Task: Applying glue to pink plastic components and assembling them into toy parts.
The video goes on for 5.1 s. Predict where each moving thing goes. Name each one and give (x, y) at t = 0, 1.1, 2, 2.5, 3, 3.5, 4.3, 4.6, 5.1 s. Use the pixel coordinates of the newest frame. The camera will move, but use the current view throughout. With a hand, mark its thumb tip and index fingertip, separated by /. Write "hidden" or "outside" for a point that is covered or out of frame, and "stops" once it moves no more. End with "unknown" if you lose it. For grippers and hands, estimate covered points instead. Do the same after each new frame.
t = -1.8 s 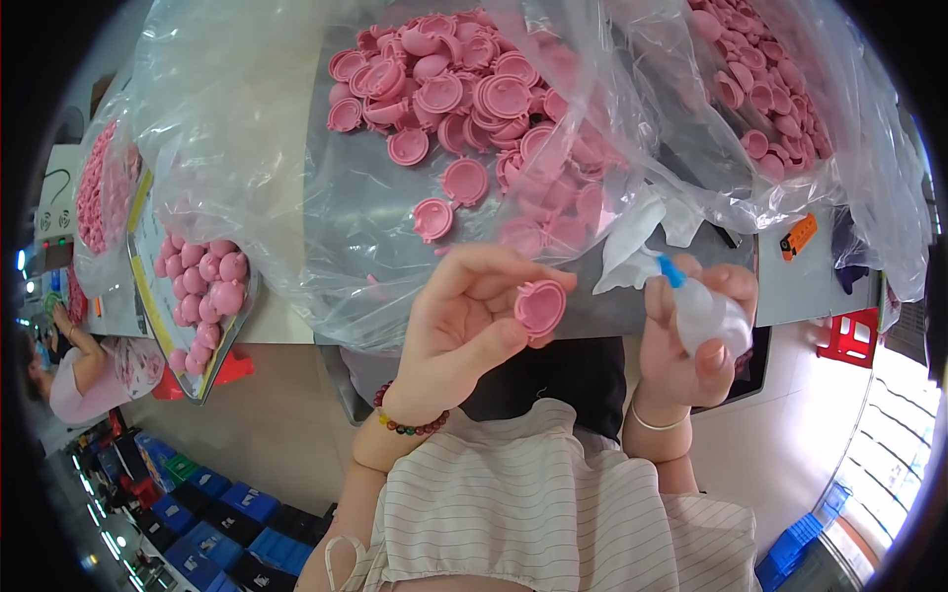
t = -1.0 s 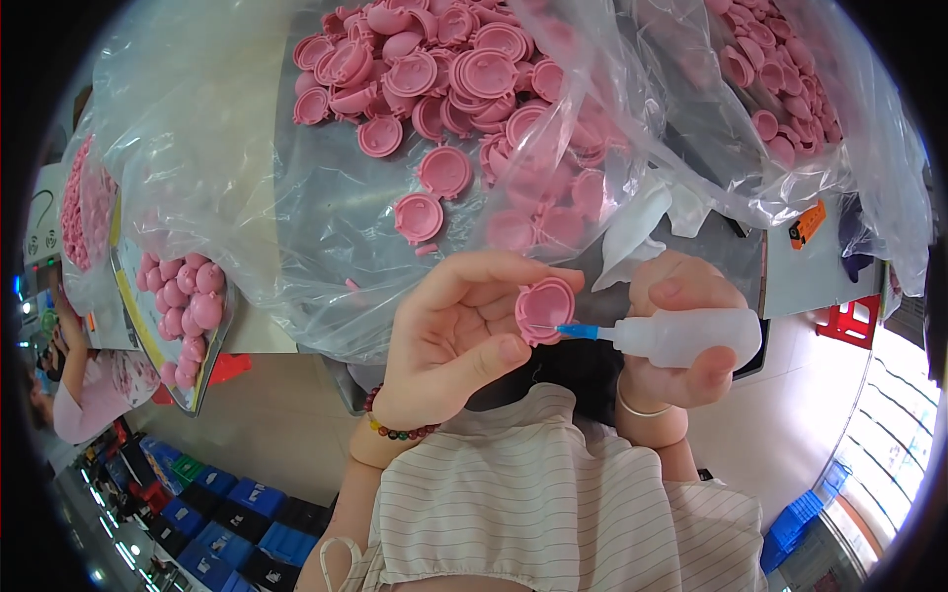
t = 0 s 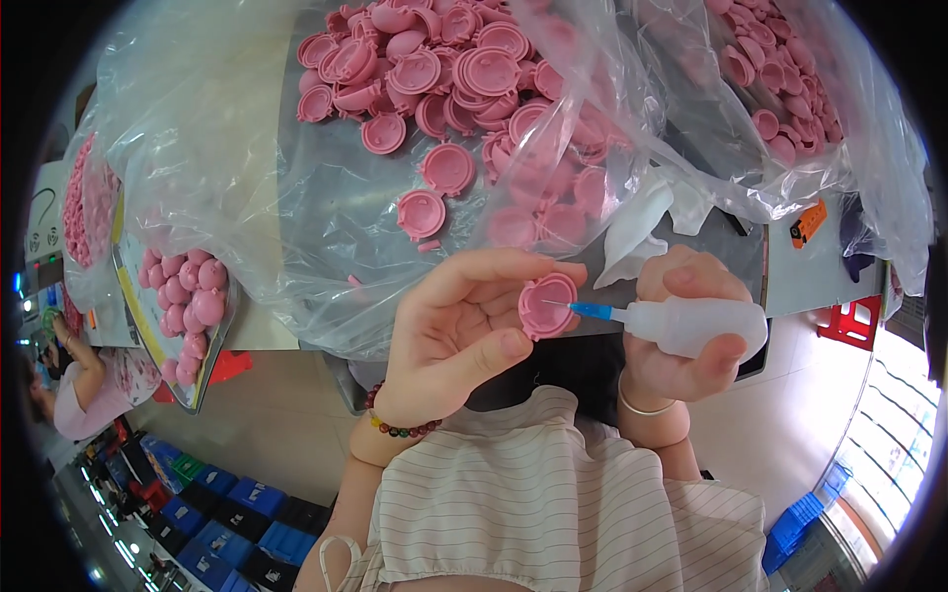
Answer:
glue bottle with blue nozzle: (690, 326) (720, 335) (806, 273) (833, 249) (833, 249) (833, 249) (833, 249) (836, 250) (785, 290)
pink plastic half shell: (548, 305) (543, 302) (510, 306) (521, 301) (548, 313) (557, 325) (544, 339) (533, 329) (500, 305)
small pink plastic cover piece: hidden hidden hidden (717, 285) (697, 284) (581, 326) (531, 330) (520, 317) (503, 311)
left hand: (533, 338)/(533, 249) (522, 337)/(537, 251) (469, 342)/(503, 252) (491, 337)/(512, 238) (529, 351)/(537, 249) (547, 358)/(562, 280) (554, 392)/(554, 295) (536, 395)/(553, 288) (486, 367)/(516, 248)
right hand: (734, 351)/(665, 268) (767, 384)/(732, 287) (823, 176)/(838, 163) (738, 279)/(746, 243) (689, 314)/(705, 271) (595, 343)/(595, 319) (795, 317)/(810, 303) (836, 254)/(859, 267) (816, 313)/(807, 245)

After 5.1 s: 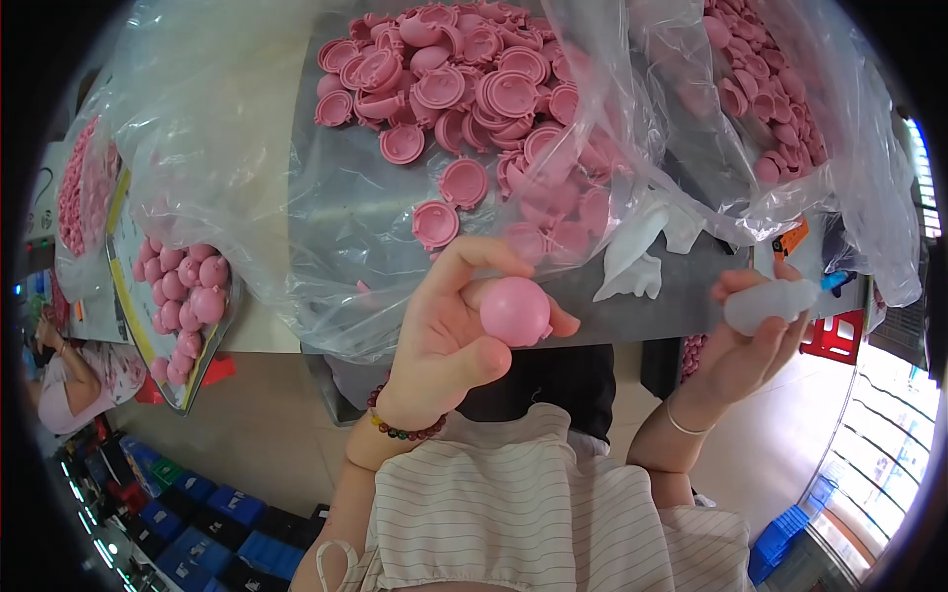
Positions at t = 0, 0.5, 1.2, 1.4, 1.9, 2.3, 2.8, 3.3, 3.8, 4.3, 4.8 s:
glue bottle with blue nozzle: (769, 303) (721, 282) (716, 290) (709, 286) (711, 288) (743, 327) (699, 335) (691, 337) (688, 333) (697, 329) (737, 347)
pink plastic half shell: (515, 311) (557, 376) (171, 264) hidden hidden hidden hidden hidden hidden hidden hidden
small pink plastic cover piece: (518, 317) (556, 371) (171, 264) hidden hidden hidden hidden hidden hidden hidden hidden
pink plastic half shell: (436, 225) (436, 225) (436, 225) (436, 225) (480, 305) (567, 311) (572, 308) (572, 309) (572, 310) (573, 311) (574, 323)
left hand: (504, 368)/(529, 259) (564, 439)/(576, 352) (180, 269)/(166, 255) (217, 260)/(189, 241) (484, 331)/(465, 286) (562, 355)/(567, 275) (568, 353)/(560, 269) unknown
right hand: (798, 323)/(790, 263) (738, 300)/(723, 238) (729, 307)/(713, 246) (720, 301)/(706, 243) (713, 301)/(709, 244) (750, 353)/(752, 276) (738, 359)/(669, 285) (730, 357)/(656, 286) (727, 362)/(644, 286) (736, 352)/(666, 271) (770, 387)/(744, 292)

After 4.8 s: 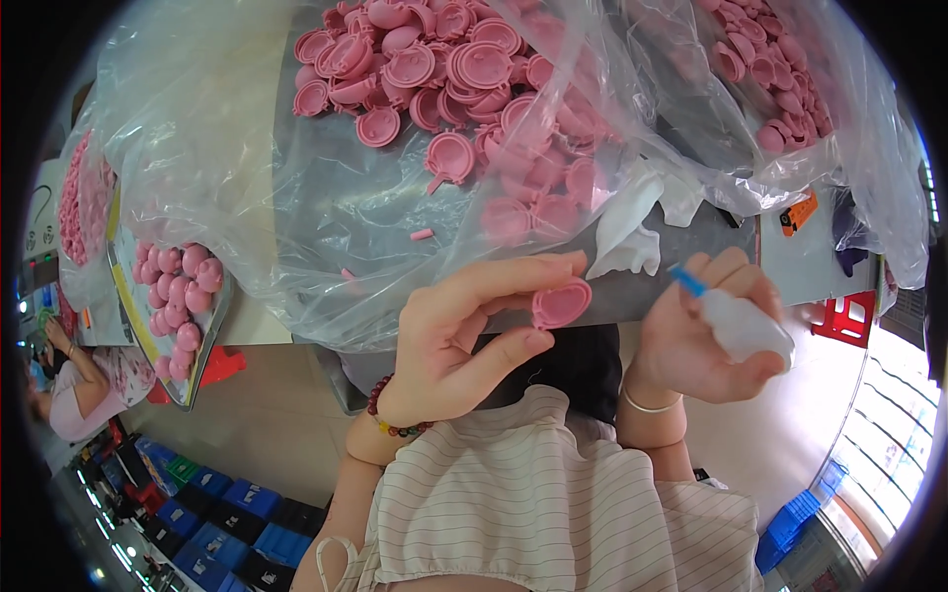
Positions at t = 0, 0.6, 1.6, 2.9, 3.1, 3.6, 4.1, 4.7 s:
glue bottle with blue nozzle: (742, 327) (817, 237) (815, 242) (815, 242) (815, 242) (815, 242) (815, 242) (823, 239)
pink plastic half shell: (561, 303) (526, 324) (552, 316) (591, 324) (595, 334) (584, 351) (574, 353) (533, 338)
small pink plastic cover piece: hidden hidden (620, 308) (594, 336) (599, 344) (591, 351) (560, 346) (519, 335)
left hand: (542, 337)/(553, 263) (502, 373)/(515, 261) (537, 358)/(542, 261) (554, 403)/(549, 250) (559, 397)/(553, 254) (553, 378)/(557, 281) (571, 397)/(576, 306) (538, 412)/(542, 279)
right hand: (778, 372)/(748, 267) (819, 242)/(846, 247) (632, 319)/(648, 294) (550, 340)/(585, 301) (560, 356)/(588, 311) (607, 384)/(579, 329) (601, 426)/(611, 260) (819, 237)/(832, 242)

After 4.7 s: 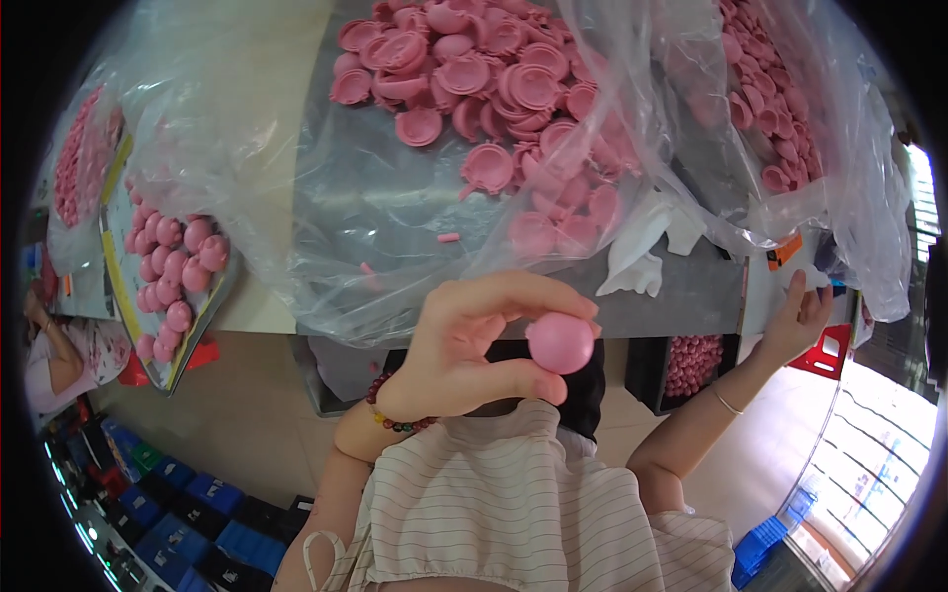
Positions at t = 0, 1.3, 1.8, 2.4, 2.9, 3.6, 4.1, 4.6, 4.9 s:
glue bottle with blue nozzle: (806, 278) (743, 298) (729, 342) (701, 329) (700, 329) (708, 325) (726, 342) (809, 282) (804, 274)
pink plastic half shell: hidden (498, 175) (581, 306) (586, 304) (588, 305) (587, 307) (588, 308) (570, 319) (527, 307)
left hand: (565, 409)/(573, 289) (484, 186)/(497, 153) (574, 340)/(592, 329) (573, 336)/(572, 266) (572, 337)/(577, 269) (572, 338)/(586, 269) (566, 339)/(592, 277) (539, 352)/(567, 273) (500, 341)/(524, 241)
right hand: (803, 276)/(814, 281) (750, 299)/(745, 269) (743, 370)/(747, 286) (742, 349)/(672, 287) (734, 337)/(658, 286) (749, 349)/(687, 278) (762, 373)/(726, 288) (809, 280)/(832, 281) (828, 271)/(859, 280)

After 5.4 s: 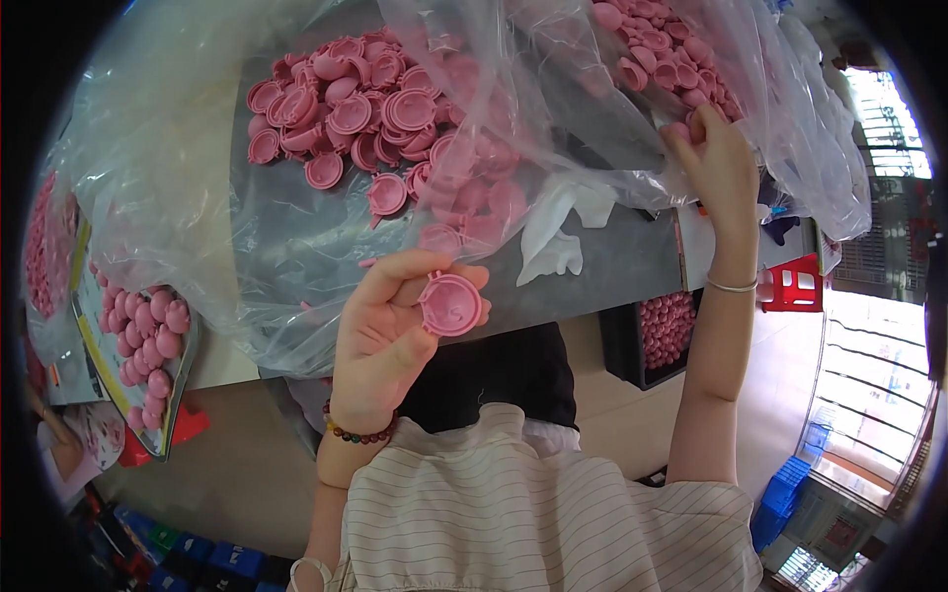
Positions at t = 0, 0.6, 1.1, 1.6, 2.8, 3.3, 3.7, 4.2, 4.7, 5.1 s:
pink plastic half shell: (450, 303) (470, 309) (494, 318) (506, 327) (497, 317) (500, 332) (509, 348) (503, 330) (492, 341) (487, 340)
small pink plastic cover piece: (683, 132) (610, 250) (618, 266) (526, 327) (506, 319) (508, 329) (511, 343) (486, 331) (486, 340) (480, 337)
left hand: (423, 340)/(438, 251) (456, 353)/(458, 264) (490, 361)/(476, 278) (503, 355)/(503, 289) (504, 351)/(486, 264) (509, 358)/(497, 299) (516, 387)/(498, 324) (520, 379)/(505, 300) (507, 386)/(494, 311) (502, 397)/(487, 312)
right hand: (679, 132)/(698, 129) (626, 274)/(610, 256) (615, 291)/(627, 251) (527, 357)/(535, 304) (497, 338)/(502, 284) (508, 350)/(501, 310) (531, 359)/(510, 333) (567, 360)/(528, 258) (502, 373)/(502, 303) (520, 386)/(520, 304)

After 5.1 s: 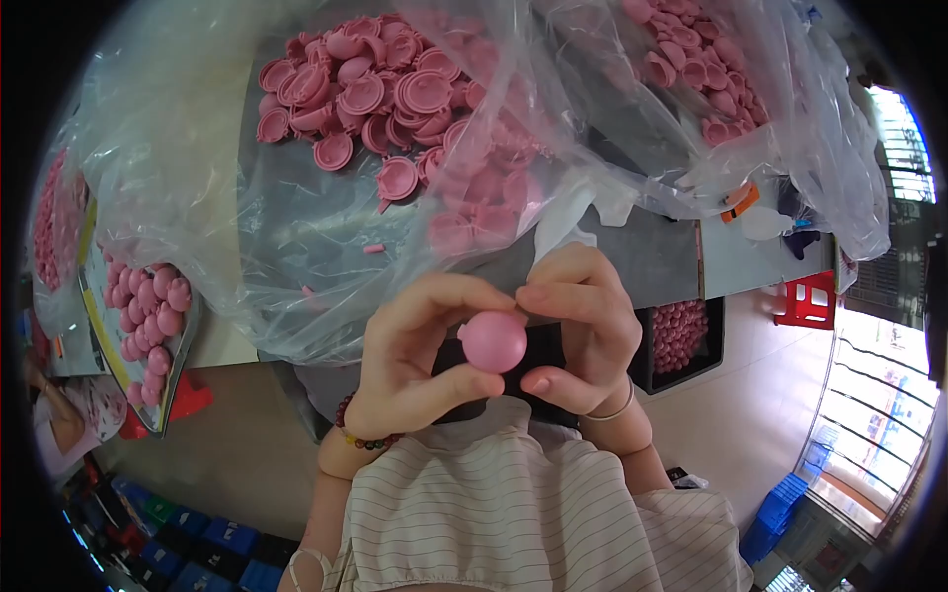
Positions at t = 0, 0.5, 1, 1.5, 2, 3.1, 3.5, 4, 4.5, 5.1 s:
pink plastic half shell: (493, 340) (132, 345) hidden hidden hidden hidden hidden hidden hidden hidden
small pink plastic cover piece: (486, 337) (132, 345) hidden hidden hidden hidden hidden hidden hidden hidden
black utility knife: hidden (655, 197) (663, 225) (642, 332) (561, 345) (556, 369) (540, 387) (547, 378) (533, 404) (529, 411)
left hand: (505, 402)/(496, 311) (142, 318)/(123, 322) (478, 406)/(492, 393) (467, 410)/(462, 406) (482, 430)/(461, 411) (463, 449)/(441, 421) (457, 449)/(436, 422) (459, 443)/(447, 420) (458, 440)/(440, 415) (456, 421)/(441, 407)
right hand: (525, 392)/(532, 305) (660, 221)/(662, 199) (678, 237)/(681, 222) (642, 366)/(644, 328) (540, 406)/(532, 365) (571, 378)/(571, 356) (553, 402)/(559, 374) (562, 388)/(574, 368) (549, 409)/(551, 385) (544, 415)/(544, 399)

